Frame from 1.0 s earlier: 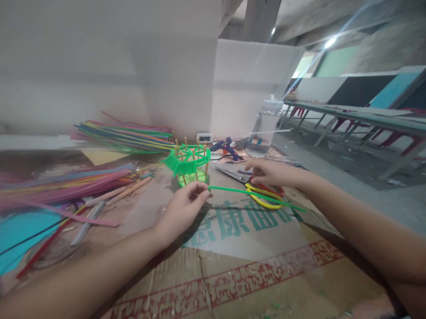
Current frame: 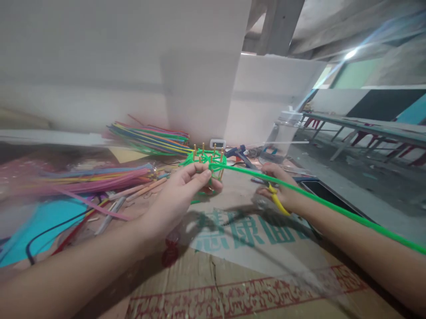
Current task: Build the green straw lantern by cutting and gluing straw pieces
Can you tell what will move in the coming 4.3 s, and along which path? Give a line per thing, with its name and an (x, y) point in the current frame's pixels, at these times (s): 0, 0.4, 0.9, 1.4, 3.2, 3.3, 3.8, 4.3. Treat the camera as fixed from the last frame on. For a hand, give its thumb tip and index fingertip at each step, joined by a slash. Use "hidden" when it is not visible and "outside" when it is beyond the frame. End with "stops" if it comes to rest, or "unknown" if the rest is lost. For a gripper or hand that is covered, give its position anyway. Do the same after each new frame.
long green straw: (313, 197) (289, 204) (297, 210) (279, 199) (225, 192) stops
short green straw piece: hidden hidden hidden hidden (227, 207) (228, 208) (220, 211) (219, 211)
scissors with red and yellow handles: (270, 188) (253, 199) (253, 203) (256, 211) (255, 186) stops
blue hot glue gun: (238, 154) (238, 154) (238, 154) (238, 154) (238, 154) (238, 154) (238, 153) (260, 142)
left hand: (215, 172)/(212, 176) (226, 188)/(224, 190) (238, 198)/(232, 204) (237, 196)/(231, 203) (222, 205)/(225, 209) (222, 205)/(223, 209) (214, 206)/(211, 211) (199, 188)/(193, 190)
right hand: (255, 189)/(258, 174) (242, 206)/(244, 192) (242, 213)/(245, 199) (245, 225)/(234, 199) (256, 189)/(254, 183) (258, 180)/(258, 177) (236, 161)/(239, 158) (248, 153)/(246, 150)

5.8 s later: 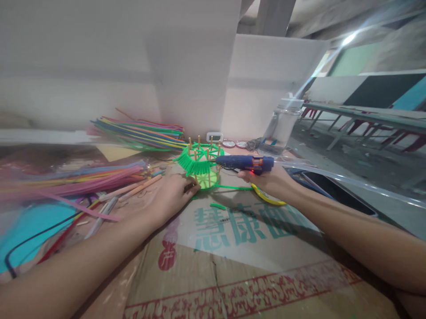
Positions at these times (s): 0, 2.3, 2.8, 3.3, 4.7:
right hand: (237, 172)/(237, 166) (239, 179)/(246, 177) (238, 175)/(238, 168) unknown

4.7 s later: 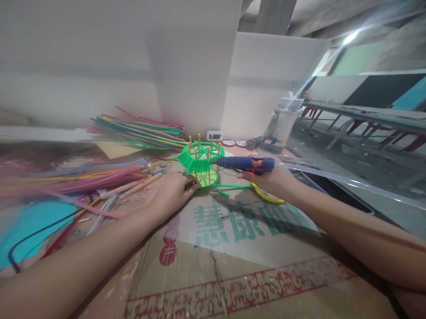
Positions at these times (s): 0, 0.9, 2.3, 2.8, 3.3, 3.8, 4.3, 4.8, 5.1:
short green straw piece: (225, 190) (225, 190) (225, 190) (223, 193) (225, 171) (229, 166) (226, 155) (225, 179) (225, 186)
blue hot glue gun: (248, 165) (249, 165) (236, 145) stops
left hand: (198, 184)/(196, 188) (198, 185)/(197, 188) (200, 182)/(187, 186) (194, 176)/(195, 178) (183, 171)/(184, 174) (192, 177)/(193, 181) (192, 177)/(191, 183) (179, 165)/(178, 164) (211, 186)/(214, 184)
right hand: (237, 173)/(234, 162) (239, 175)/(239, 168) (244, 155)/(248, 155) (226, 196)/(224, 196) (227, 172)/(228, 169) (226, 172)/(229, 169) (225, 162)/(226, 158) (225, 180)/(229, 175) (220, 193)/(225, 187)

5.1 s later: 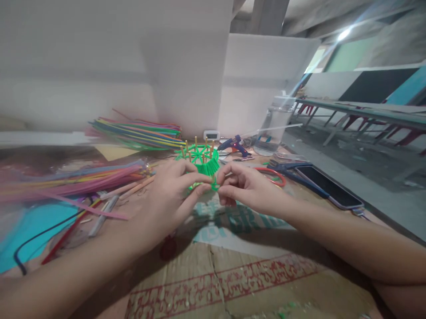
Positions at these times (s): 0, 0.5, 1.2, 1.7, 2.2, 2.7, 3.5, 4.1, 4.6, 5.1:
short green straw piece: (215, 182) (211, 186) (222, 157) (226, 156) (218, 163) (216, 163) (216, 162) (215, 163) (215, 164) (216, 167)
left hand: (207, 184)/(210, 182) (209, 194)/(202, 194) (204, 192)/(192, 195) (203, 187)/(198, 192) (200, 183)/(197, 188) stops
right hand: (215, 190)/(220, 185) (217, 194)/(213, 192) (225, 160)/(229, 167) (228, 159)/(230, 167) (218, 167)/(224, 173) (216, 166)/(220, 173) (223, 162)/(216, 161) (222, 164)/(212, 161) (218, 169)/(210, 162) (216, 176)/(223, 178)

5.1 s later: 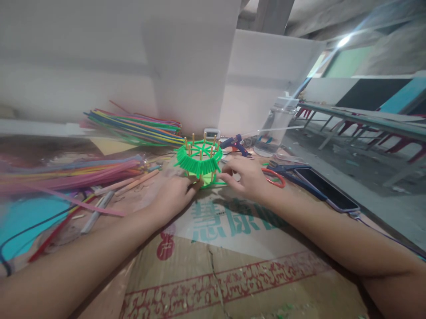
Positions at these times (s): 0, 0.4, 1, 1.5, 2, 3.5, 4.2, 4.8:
left hand: (201, 182)/(196, 189) (201, 181)/(195, 189) (201, 182)/(198, 188) (199, 183)/(196, 187) (196, 190)/(181, 195) (216, 154)/(208, 158) stops
right hand: (218, 175)/(224, 177) (218, 169)/(223, 181) (219, 170)/(225, 178) (225, 164)/(222, 158) (220, 171)/(224, 167) (216, 169)/(217, 179) (219, 160)/(215, 173) (216, 167)/(218, 173)

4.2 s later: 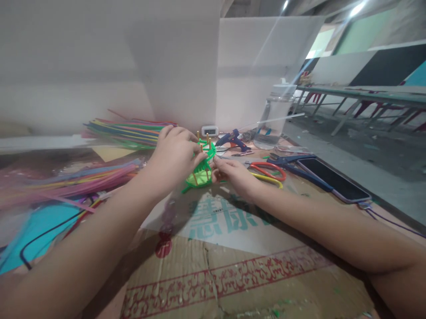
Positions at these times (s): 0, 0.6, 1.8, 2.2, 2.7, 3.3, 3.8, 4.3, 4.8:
left hand: (206, 152)/(203, 157) (208, 153)/(205, 158) (201, 151)/(197, 155) (193, 133)/(191, 141) (170, 136)/(169, 134) (188, 148)/(191, 147) (194, 155)/(194, 152) (199, 152)/(198, 156) (200, 154)/(198, 158)
right hand: (210, 158)/(210, 171) (207, 165)/(212, 171) (245, 131)/(244, 133) (245, 123)/(249, 134) (227, 152)/(231, 160) (232, 163)/(225, 168) (208, 163)/(205, 165) (203, 163)/(205, 167) (201, 161)/(207, 168)

